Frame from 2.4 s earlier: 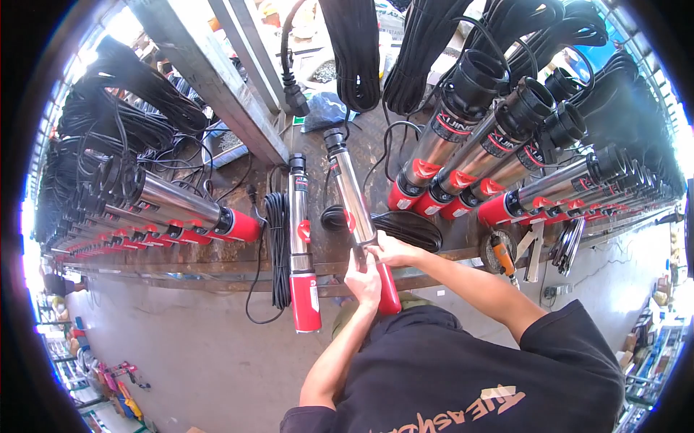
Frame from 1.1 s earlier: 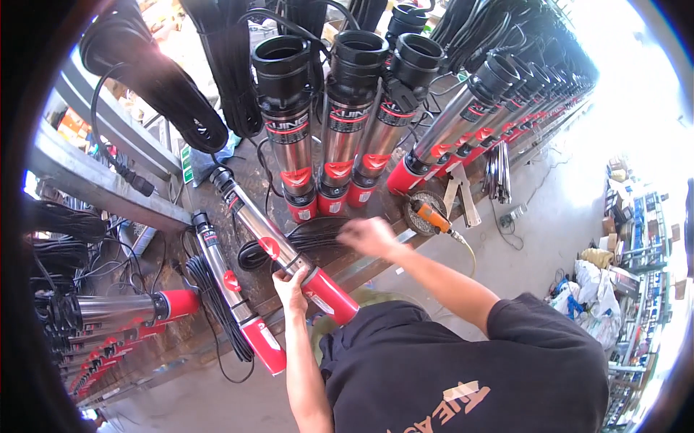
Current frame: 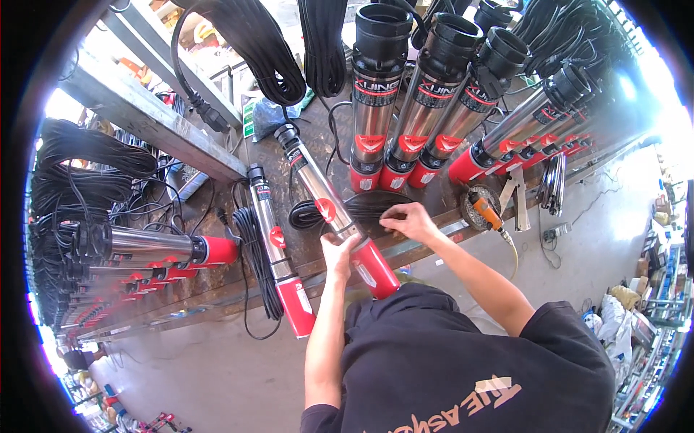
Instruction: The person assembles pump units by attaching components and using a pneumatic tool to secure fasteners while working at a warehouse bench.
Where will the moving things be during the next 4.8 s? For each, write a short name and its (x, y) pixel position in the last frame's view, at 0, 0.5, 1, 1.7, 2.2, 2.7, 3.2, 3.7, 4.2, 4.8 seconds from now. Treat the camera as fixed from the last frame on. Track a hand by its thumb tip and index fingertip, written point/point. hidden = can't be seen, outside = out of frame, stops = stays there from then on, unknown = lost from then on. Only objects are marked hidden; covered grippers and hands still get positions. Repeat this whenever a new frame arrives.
orange pneumatic screwdriver: (487, 212) (487, 212) (487, 212) (479, 207) (491, 225) (477, 220) (387, 217) (391, 216) (387, 216) (385, 216)
right hand: (384, 222)/(383, 221) (359, 224)/(357, 217) (357, 230)/(357, 227) (487, 202)/(473, 205) (505, 216)/(491, 210) (456, 207)/(463, 193) (373, 213)/(374, 196) (374, 213)/(381, 201) (371, 214)/(378, 202) (370, 214)/(376, 203)

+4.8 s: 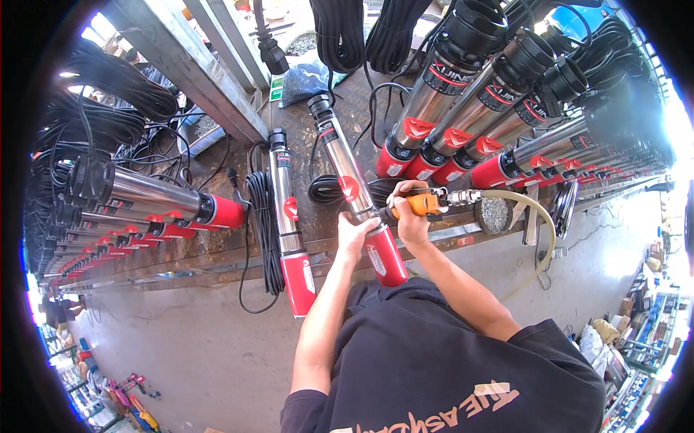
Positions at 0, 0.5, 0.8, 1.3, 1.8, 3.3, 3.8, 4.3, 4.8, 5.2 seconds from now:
orange pneumatic screwdriver: (421, 204) (420, 203) (420, 203) (426, 199) (418, 209) (505, 262) (533, 301) (556, 296) (559, 258) (494, 258)
left hand: (375, 220)/(356, 213) (375, 221)/(357, 213) (375, 221)/(357, 213) (375, 220)/(357, 213) (375, 220)/(357, 214) (388, 217)/(371, 208) (488, 210)/(482, 209) (495, 201)/(497, 206) (434, 199)/(444, 211) (397, 225)/(405, 234)

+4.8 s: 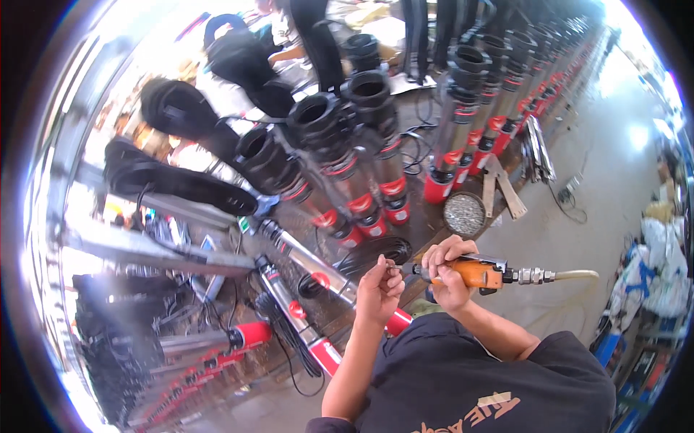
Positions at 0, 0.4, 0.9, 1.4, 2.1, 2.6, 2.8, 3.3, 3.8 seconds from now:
steel pump with red base: (329, 279) (329, 279) (329, 279) (329, 279) (333, 275) (347, 279) (348, 279) (341, 284) (341, 284)
orange pneumatic screwdriver: (468, 274) (427, 294) (387, 289) (380, 283) (382, 268) (402, 257) (402, 271) (401, 267) (387, 272)
left hand: (378, 257)/(390, 262) (368, 289)/(378, 292) (360, 295)/(364, 296) (353, 301)/(359, 298) (353, 276)/(357, 279) (376, 290)/(371, 303) (365, 300)/(366, 305) (341, 312)/(346, 310) (340, 300)/(349, 300)
right hand: (441, 267)/(451, 256) (401, 296)/(404, 283) (366, 294)/(366, 287) (361, 287)/(360, 280) (363, 274)/(360, 265) (384, 260)/(384, 254) (387, 273)/(385, 267) (384, 273)/(381, 266) (369, 274)/(366, 265)

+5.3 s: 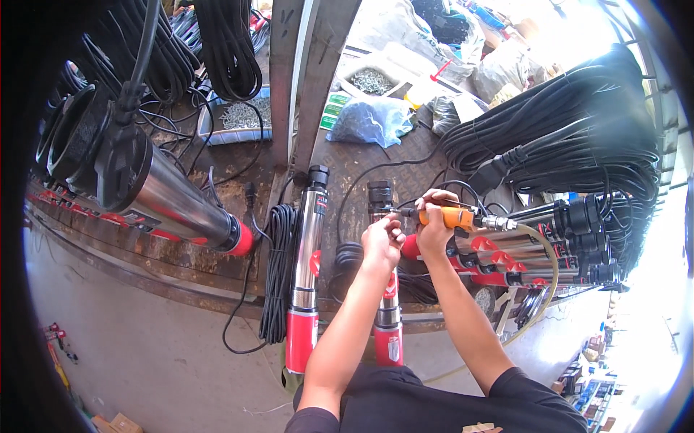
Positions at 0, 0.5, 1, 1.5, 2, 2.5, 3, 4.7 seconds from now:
steel pump with red base: (386, 284) (386, 284) (386, 284) (386, 284) (386, 284) (390, 278) (388, 280) (386, 321)
orange pneumatic screwdriver: (451, 218) (443, 202) (457, 234) (461, 235) (435, 211) (428, 205) (425, 202) (473, 319)
left hand: (388, 218)/(390, 216) (356, 226)/(360, 222) (376, 217)/(382, 221) (393, 212)/(397, 221) (386, 210)/(392, 209) (410, 299)/(381, 286) (406, 298)/(379, 280) (372, 334)/(344, 313)
right hand: (427, 204)/(435, 197) (416, 193)/(421, 189) (431, 219)/(441, 208) (436, 221)/(444, 208) (413, 200)/(416, 190) (401, 199)/(408, 191) (403, 196)/(408, 186) (384, 276)/(362, 282)

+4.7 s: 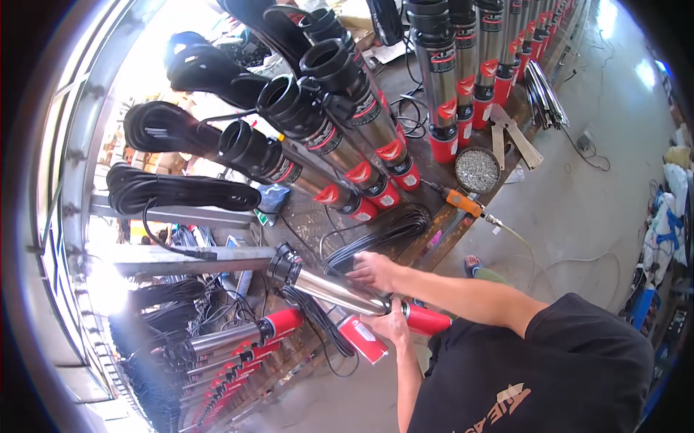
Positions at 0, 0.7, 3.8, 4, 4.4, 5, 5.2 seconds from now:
steel pump with red base: (352, 298) (383, 271) (377, 268) stops
long metal cable guard strip: hidden hidden hidden (533, 110) (537, 114) (463, 238) (418, 258)
left hand: (398, 296)/(366, 301) (347, 291)/(344, 300) outside outside/(338, 413) (395, 310)/(398, 303) (421, 260)/(411, 243) (388, 285)/(382, 275)
right hand: (354, 260)/(351, 275) (436, 316)/(436, 301) (515, 119)/(530, 119) (515, 121)/(529, 124) (546, 126)/(555, 122) (543, 209)/(539, 200) (478, 250)/(471, 216)

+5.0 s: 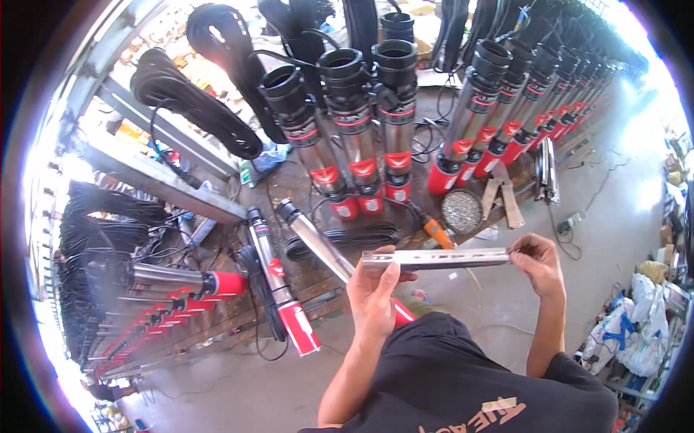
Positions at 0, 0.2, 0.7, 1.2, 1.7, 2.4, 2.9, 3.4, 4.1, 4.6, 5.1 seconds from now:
long metal cable guard strip: (436, 259) (389, 264) (370, 290) (371, 251) (352, 247) (298, 199) (324, 218) (326, 245) (333, 254) (337, 255) (339, 252)
left hand: (393, 265)/(388, 247) (354, 278)/(351, 267) (374, 298)/(364, 290) (349, 242)/(350, 243) (305, 212)/(301, 210) (293, 200)/(295, 196) (295, 200)/(295, 197) (296, 198)/(295, 197) (314, 229)/(298, 235) (311, 225)/(298, 234) (316, 226)/(301, 228)
right hand: (514, 258)/(513, 250) (443, 276)/(448, 244) (372, 298)/(370, 279) (377, 278)/(391, 262) (359, 264)/(364, 257) (303, 224)/(310, 214) (321, 220)/(326, 210) (327, 251)/(327, 232) (421, 215)/(422, 210) (471, 209)/(475, 206) (431, 205)/(432, 206)

